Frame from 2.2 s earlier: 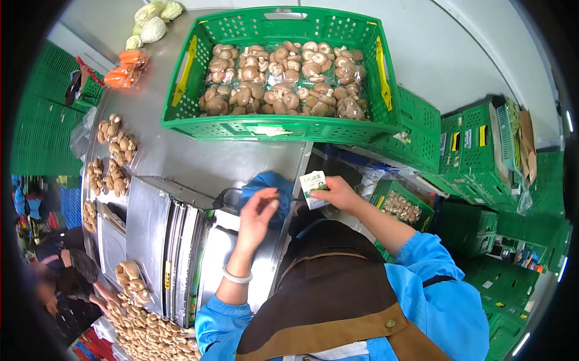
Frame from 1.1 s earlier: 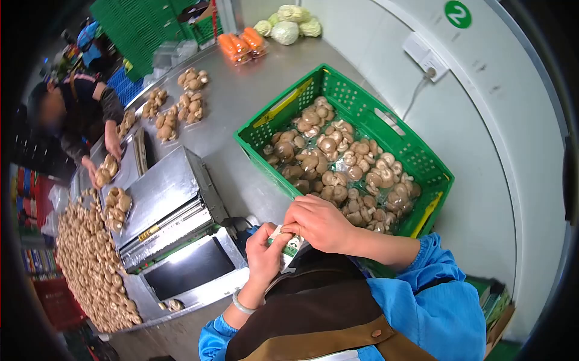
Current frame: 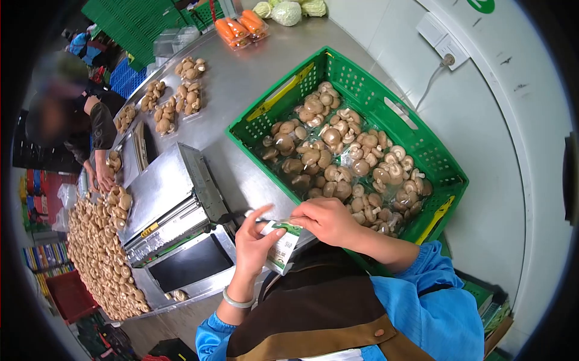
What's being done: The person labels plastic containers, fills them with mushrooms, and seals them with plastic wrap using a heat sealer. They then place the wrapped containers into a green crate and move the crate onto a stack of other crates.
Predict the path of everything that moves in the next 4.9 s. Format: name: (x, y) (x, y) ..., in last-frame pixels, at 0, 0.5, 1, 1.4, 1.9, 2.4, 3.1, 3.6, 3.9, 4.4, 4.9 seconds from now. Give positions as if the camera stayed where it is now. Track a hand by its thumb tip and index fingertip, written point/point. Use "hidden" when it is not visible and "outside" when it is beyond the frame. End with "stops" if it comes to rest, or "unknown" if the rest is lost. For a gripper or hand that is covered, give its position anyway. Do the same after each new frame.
strip of labels: (281, 245) (261, 244) (260, 239) (277, 239) (273, 238) (295, 241) (295, 251) (290, 266) (304, 273) (325, 276) (342, 281)
green and white label: hidden (295, 139) (283, 138) stops
left hand: (283, 231)/(272, 209) (245, 232)/(230, 237) (239, 226)/(242, 218) (265, 226)/(267, 219) (262, 231)/(257, 235) (284, 231)/(281, 232) (284, 243)/(283, 236) (284, 261)/(271, 268) (290, 269)/(298, 265) (307, 269)/(297, 282) (331, 275)/(334, 270)
right hand: (295, 221)/(297, 215) (291, 140)/(291, 122) (272, 165)/(274, 153) (282, 236)/(285, 228) (311, 160)/(306, 149) (301, 232)/(300, 224) (321, 219)/(317, 206) (360, 217)/(360, 199) (359, 222)/(356, 212) (385, 216)/(384, 197) (356, 285)/(344, 264)

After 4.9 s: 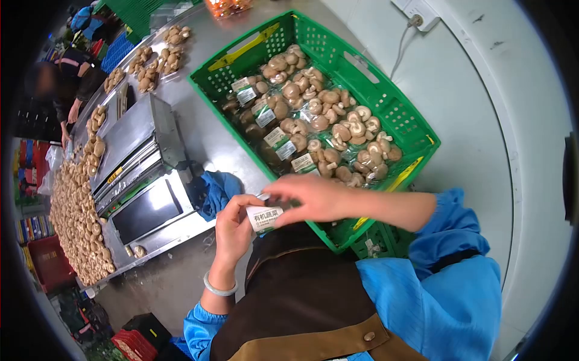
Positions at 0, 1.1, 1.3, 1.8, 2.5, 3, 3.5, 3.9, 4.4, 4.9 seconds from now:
strip of labels: (265, 218) (270, 206) (264, 202) (268, 203) (249, 186) (236, 196) (242, 179) (240, 208) (242, 210) (273, 241)
green and white label: hidden (310, 133) (351, 128) stops
left hand: (256, 212)/(258, 205) (254, 199)/(246, 209) (247, 198)/(238, 205) (250, 195)/(240, 201) (239, 176)/(237, 172) (222, 173)/(223, 166) (223, 162)/(222, 160) (219, 183)/(210, 185) (224, 200)/(227, 193) (261, 234)/(259, 236)
right hand: (279, 223)/(268, 197) (313, 118)/(315, 109) (355, 131)/(348, 115) (274, 181)/(276, 180) (256, 173)/(248, 158) (307, 86)/(299, 73) (236, 163)/(238, 156) (280, 66)/(278, 52) (238, 194)/(234, 169) (272, 235)/(277, 234)

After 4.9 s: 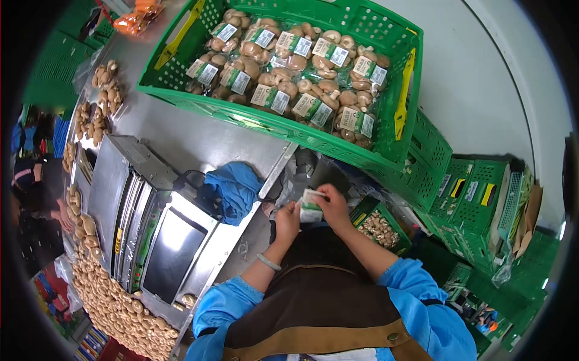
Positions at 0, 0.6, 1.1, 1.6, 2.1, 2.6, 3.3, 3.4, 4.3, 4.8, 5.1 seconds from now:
green crate of wrapped mushroom packs: (288, 72) (288, 72) (287, 63) (351, 131) (337, 119) (346, 124) (372, 129) (377, 132) (376, 141) (394, 180) (398, 181)
strip of labels: (311, 206) (276, 207) stops
green and white label: (203, 71) (203, 71) hidden hidden hidden hidden hidden hidden hidden (277, 105) (265, 106)
green and white label: (235, 80) (235, 80) hidden hidden hidden hidden hidden hidden hidden (325, 167) (318, 165)
green and white label: (271, 98) (271, 98) hidden hidden hidden hidden hidden hidden hidden (352, 215) (349, 212)
green and white label: (313, 109) (313, 109) hidden hidden hidden hidden hidden hidden hidden (382, 245) (382, 241)
green and white label: (356, 122) (356, 122) hidden hidden hidden hidden hidden hidden hidden (385, 241) (387, 242)
green and white label: (370, 70) (370, 70) hidden hidden hidden hidden hidden hidden hidden (426, 207) (428, 204)
green and white label: (330, 51) (330, 51) hidden hidden hidden hidden hidden hidden hidden (418, 178) (416, 176)
green and white label: (294, 43) (294, 43) hidden hidden hidden hidden hidden hidden hidden (399, 143) (394, 142)
green and white label: (260, 37) (260, 37) hidden hidden hidden hidden hidden hidden hidden (368, 96) (361, 96)
green and white label: (224, 32) (224, 32) hidden hidden hidden hidden hidden hidden hidden (330, 42) (319, 41)
left hand: (299, 205)/(297, 208) (183, 90)/(200, 106) (199, 94)/(204, 96) (288, 184)/(291, 181) (299, 190)/(306, 194) (322, 202)/(305, 191) (338, 195)/(326, 182) (345, 201)/(334, 185) (330, 202)/(328, 198) (324, 242)/(318, 223) (335, 262)/(330, 252)
right hand: (312, 197)/(316, 194) (325, 198)/(327, 188) (402, 135)/(409, 116) (432, 252)/(447, 230) (422, 279)/(434, 265) (369, 313)/(375, 311) (383, 348)/(395, 352) outside (351, 326)/(359, 316) (416, 280)/(433, 268) (414, 265)/(422, 255)

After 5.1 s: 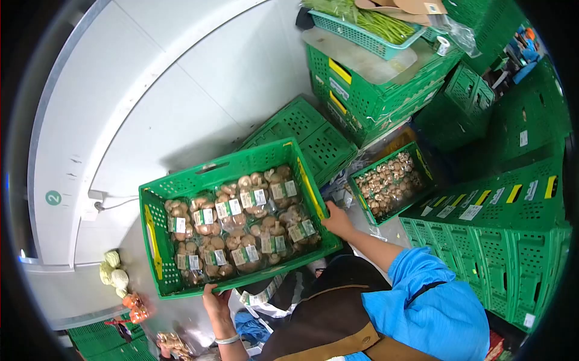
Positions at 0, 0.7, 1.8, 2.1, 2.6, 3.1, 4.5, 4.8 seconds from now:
green crate of wrapped mushroom packs: (240, 221) (227, 233) (332, 191) (345, 187) (312, 190) stops
green plastic crate: (303, 135) (303, 135) (303, 135) (303, 135) (303, 135) (303, 135) (241, 175) (249, 173)
green and white label: (188, 262) (171, 257) hidden hidden hidden hidden hidden hidden
green and white label: (215, 257) (192, 262) hidden hidden hidden hidden hidden hidden
green and white label: (245, 255) (214, 271) hidden hidden hidden hidden hidden hidden
green and white label: (273, 244) (238, 273) hidden hidden hidden hidden hidden hidden
green and white label: (301, 230) (263, 273) hidden hidden hidden hidden hidden hidden
green and white label: (283, 190) (251, 213) hidden hidden hidden hidden hidden hidden
green and white label: (253, 199) (226, 213) hidden hidden hidden hidden hidden hidden
green and white label: (229, 208) (206, 218) hidden hidden hidden hidden hidden hidden
green and white label: (204, 217) (186, 221) hidden hidden hidden hidden hidden hidden
left hand: (213, 284)/(215, 282) (187, 289)/(192, 287) (326, 223)/(326, 223) (348, 217)/(349, 218) (308, 240)/(313, 241) (224, 225)/(229, 226) (206, 210)/(204, 206) (210, 219)/(207, 216)
right hand: (323, 219)/(325, 205) (316, 264)/(314, 240) (382, 158)/(378, 151) (396, 159)/(396, 155) (311, 222)/(309, 223) (219, 179)/(217, 172) (267, 146)/(264, 143) (284, 125)/(283, 117)

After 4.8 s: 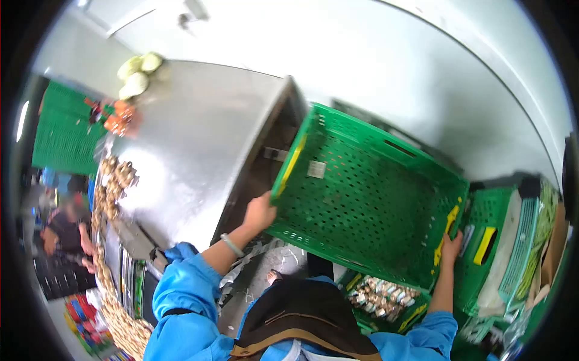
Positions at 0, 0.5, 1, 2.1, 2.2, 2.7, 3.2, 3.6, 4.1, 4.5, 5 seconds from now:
green plastic crate: (371, 197) (272, 191) (245, 216) (208, 223) stops
clear tray of mushrooms: hidden (111, 282) (111, 282) (118, 292) (118, 292) (111, 298) (111, 298) (131, 288) (123, 318) (170, 325) (173, 338)
clear plastic wrap: hidden hidden (148, 306) (148, 306) (148, 306) (146, 307) (107, 312) (132, 284) (124, 314) (171, 324) (173, 338)
left hand: (274, 208)/(275, 194) (147, 212)/(147, 200) (136, 337)/(135, 332) (115, 294)/(110, 288) (114, 291)/(111, 286) (131, 322)/(134, 324) (94, 323)/(98, 324) (118, 289)/(118, 288) (108, 318)/(115, 321) (152, 325)/(157, 328) (152, 333)/(151, 335)
right hand: (450, 233)/(460, 227) (389, 233)/(391, 230) (307, 319)/(315, 313) (115, 292)/(108, 283) (113, 291)/(108, 282) (129, 294)/(129, 289) (90, 298)/(94, 301) (115, 273)/(120, 269) (105, 305)/(113, 304) (154, 314)/(162, 313) (172, 336)/(173, 334)

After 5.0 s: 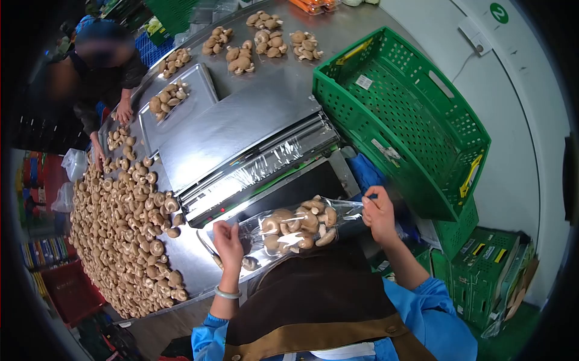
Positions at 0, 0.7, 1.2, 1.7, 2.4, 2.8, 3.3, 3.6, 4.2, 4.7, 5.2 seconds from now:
clear tray of mushrooms: (298, 227) (337, 285) (401, 78) (368, 79) stops
clear tray of mushrooms: (168, 99) (168, 99) (168, 99) (168, 99) (175, 101) (228, 128) (231, 128) (231, 128) (228, 125) (240, 157) (278, 212)
clear plastic wrap: (298, 227) (335, 285) (401, 78) (368, 79) stops
clear plastic wrap: (262, 169) (262, 169) (262, 169) (262, 169) (262, 169) (262, 169) (262, 169) (256, 175) (233, 124) (246, 154) (270, 195)
left hand: (234, 225)/(229, 227) (329, 274)/(335, 271) (311, 164)/(314, 161) (135, 125)/(138, 127) (160, 105)/(154, 106) (209, 131)/(199, 130) (189, 186)/(185, 186) (213, 188)/(210, 196) (197, 120)/(200, 125) (206, 152)/(209, 155) (237, 203)/(242, 215)
right hand: (364, 199)/(366, 196) (334, 256)/(327, 263) (418, 72)/(413, 70) (381, 55)/(390, 49) (184, 93)/(189, 75) (240, 119)/(244, 97) (290, 123)/(296, 114) (288, 146)/(297, 146) (245, 93)/(248, 92) (251, 127)/(256, 127) (287, 177)/(293, 182)

